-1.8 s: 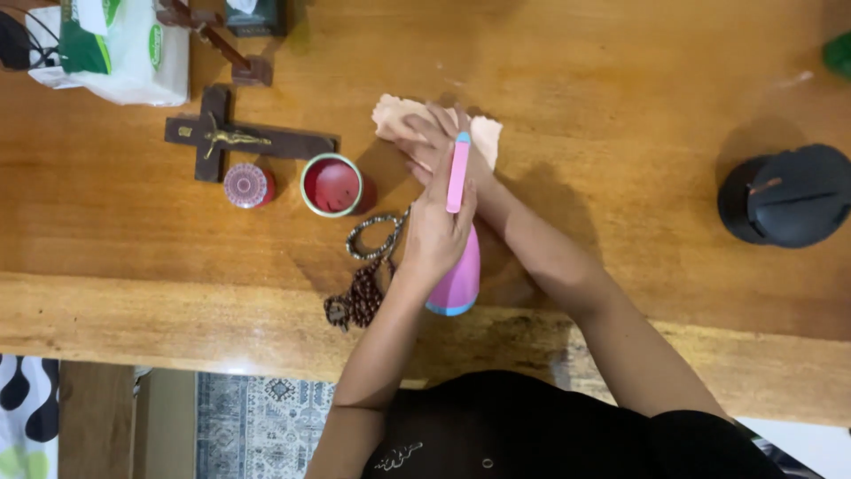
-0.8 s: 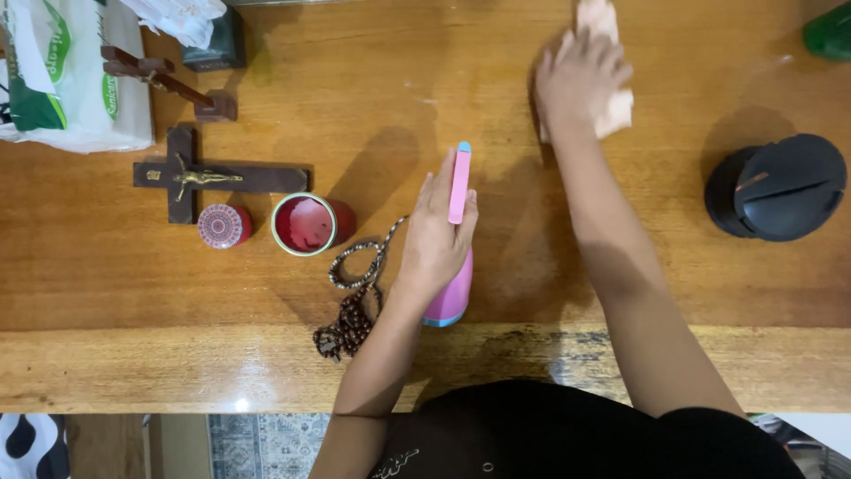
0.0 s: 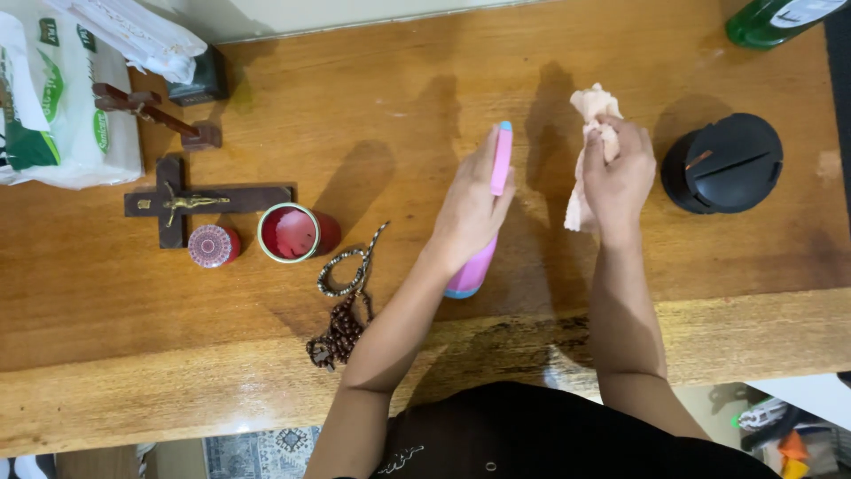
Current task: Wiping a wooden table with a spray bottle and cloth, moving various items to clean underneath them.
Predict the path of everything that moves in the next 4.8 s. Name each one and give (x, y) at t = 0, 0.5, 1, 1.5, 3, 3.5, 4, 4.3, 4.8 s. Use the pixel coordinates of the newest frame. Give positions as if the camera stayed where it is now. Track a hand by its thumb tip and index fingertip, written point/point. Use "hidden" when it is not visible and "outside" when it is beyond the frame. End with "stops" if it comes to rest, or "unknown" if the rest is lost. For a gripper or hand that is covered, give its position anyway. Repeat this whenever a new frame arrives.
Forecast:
pink spray bottle: (483, 243) (486, 252) (429, 266) (434, 272) (390, 264) (404, 274) (456, 279) (433, 292) (393, 293)
peach cleaning cloth: (594, 153) (594, 140) (551, 147) (515, 135) (380, 116) (561, 73) (589, 145) (519, 84) (369, 80)
left hand: (511, 174)/(498, 125) (518, 185)/(505, 139) (419, 196)/(389, 157) (444, 209)/(419, 166) (390, 205)/(371, 163) (410, 209)/(393, 167) (483, 217)/(482, 169) (445, 223)/(431, 184) (395, 230)/(374, 188)
right hand: (591, 135)/(598, 117) (596, 123)/(602, 104) (545, 129)/(550, 111) (508, 122)/(512, 101) (362, 145)/(342, 116) (531, 55)/(549, 34) (570, 146)/(578, 111) (483, 86)/(502, 59) (344, 80)/(331, 76)

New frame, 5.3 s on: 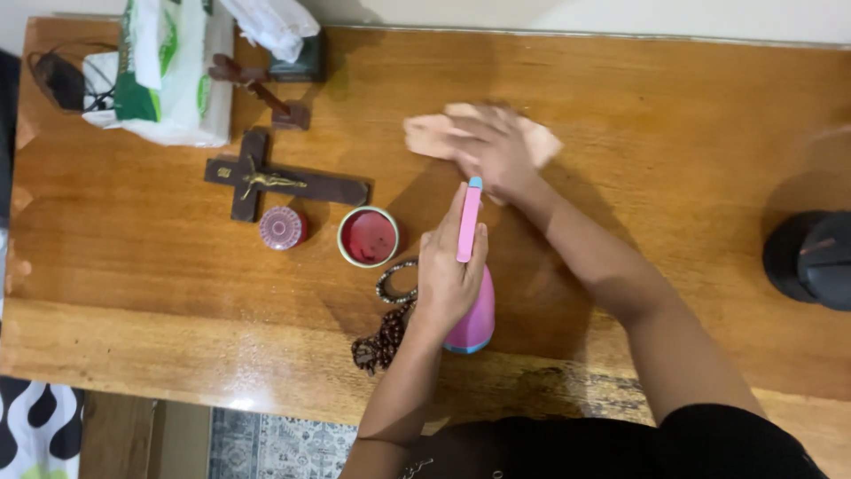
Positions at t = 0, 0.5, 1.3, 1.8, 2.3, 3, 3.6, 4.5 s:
pink spray bottle: (475, 295) (489, 298) (515, 303) (505, 320) (467, 333) (464, 343) (505, 352) (563, 348)
peach cleaning cloth: (483, 140) (630, 78) (715, 115) (616, 188) (491, 184) (563, 120) (642, 162) (698, 161)
left hand: (484, 230)/(467, 183) (505, 238)/(490, 194) (541, 246)/(536, 204) (522, 249)/(516, 206) (463, 262)/(446, 222) (460, 274)/(438, 239) (527, 286)/(514, 242) (595, 286)/(590, 242)
right hand: (456, 150)/(446, 138) (607, 62)/(611, 45) (689, 79)/(717, 73) (589, 189)/(579, 183) (453, 196)/(450, 185) (526, 108)/(532, 83) (610, 154)/(614, 134) (661, 144)/(681, 126)

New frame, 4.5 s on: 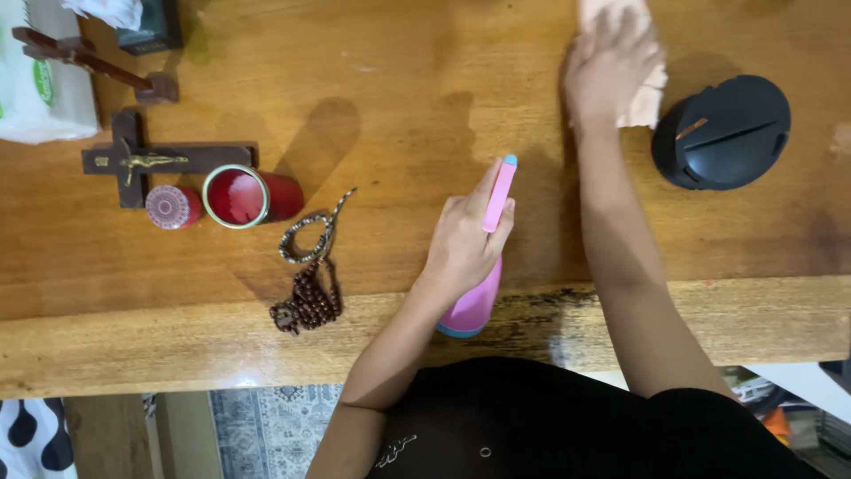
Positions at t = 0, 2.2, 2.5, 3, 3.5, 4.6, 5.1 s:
pink spray bottle: (483, 278) (372, 319) (386, 310) (453, 263) (493, 199) (486, 199) (425, 266)
peach cleaning cloth: (622, 56) (391, 170) (475, 113) (557, 118) (602, 73) (636, 3) (506, 102)
left hand: (508, 209)/(497, 163) (360, 255)/(338, 219) (384, 241)/(367, 207) (468, 195)/(459, 154) (519, 120)/(510, 82) (514, 121)/(507, 82) (430, 195)/(415, 165)
right hand: (583, 42)/(602, 17) (365, 184)/(337, 169) (457, 124)/(443, 98) (525, 118)/(527, 93) (568, 58)/(584, 39) outside (488, 107)/(473, 88)

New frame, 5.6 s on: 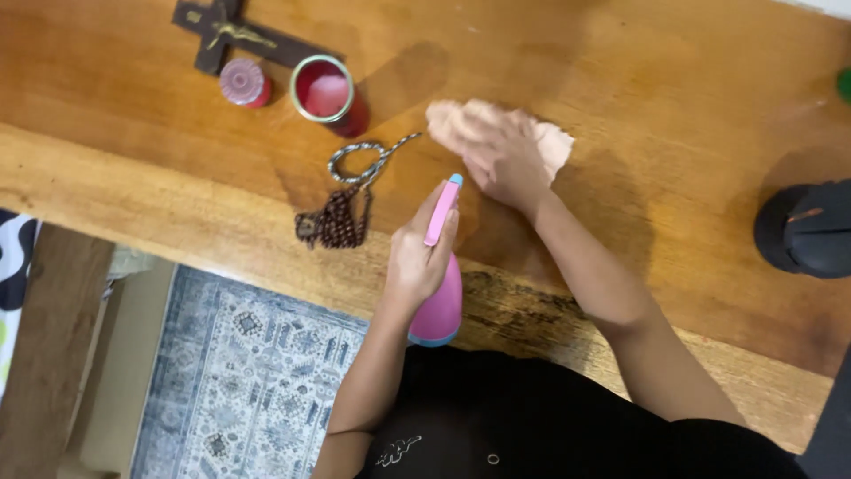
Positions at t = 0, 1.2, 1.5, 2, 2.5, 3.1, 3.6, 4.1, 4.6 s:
pink spray bottle: (443, 287) (451, 291) (492, 281) (565, 263) (587, 246) (533, 258) (520, 259) (550, 277) (549, 281)
peach cleaning cloth: (501, 136) (542, 167) (681, 142) (659, 147) (677, 73) (676, 48) (677, 45) (700, 150) (687, 97)
left hand: (451, 217)/(442, 186) (478, 221)/(479, 186) (526, 213)/(522, 177) (613, 195)/(608, 158) (626, 188)/(619, 145) (560, 192)/(549, 156) (542, 194)/(532, 157) (592, 205)/(588, 172) (591, 221)/(590, 187)
right hand: (472, 140)/(440, 115) (515, 170)/(517, 143) (647, 126)/(668, 104) (630, 138)/(632, 115) (639, 69)/(639, 44) (631, 39)/(642, 14) (638, 36)/(650, 4) (669, 143)/(668, 121) (648, 84)/(662, 59)

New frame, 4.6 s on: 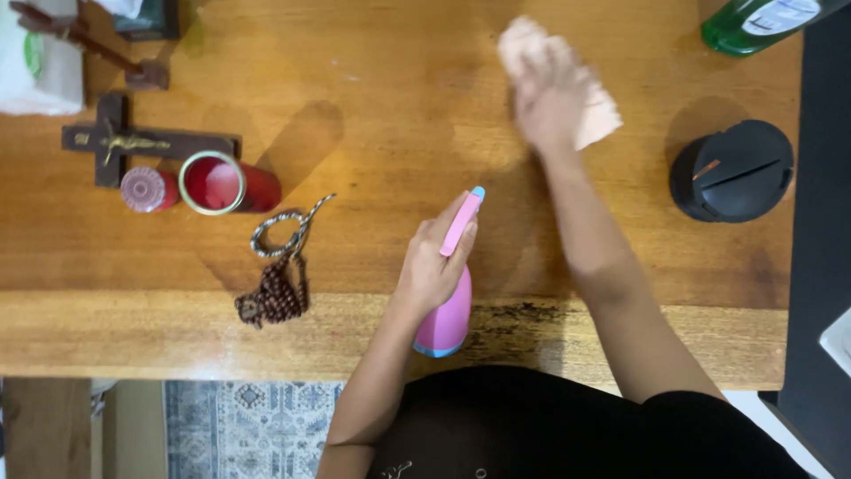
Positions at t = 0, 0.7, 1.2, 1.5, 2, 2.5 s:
pink spray bottle: (451, 297) (329, 352) (290, 396) (286, 397) (307, 407) (376, 398)
peach cleaning cloth: (558, 85) (425, 94) (421, 124) (382, 201) (495, 178) (544, 214)
left hand: (473, 232)/(468, 199) (328, 295)/(316, 262) (285, 334)/(281, 303) (286, 336)/(279, 303) (315, 349)/(307, 313) (398, 338)/(396, 298)
right hand: (520, 81)/(526, 55) (389, 104)/(382, 79) (386, 125)/(376, 97) (363, 212)/(350, 187) (469, 166)/(477, 152) (520, 218)/(530, 195)

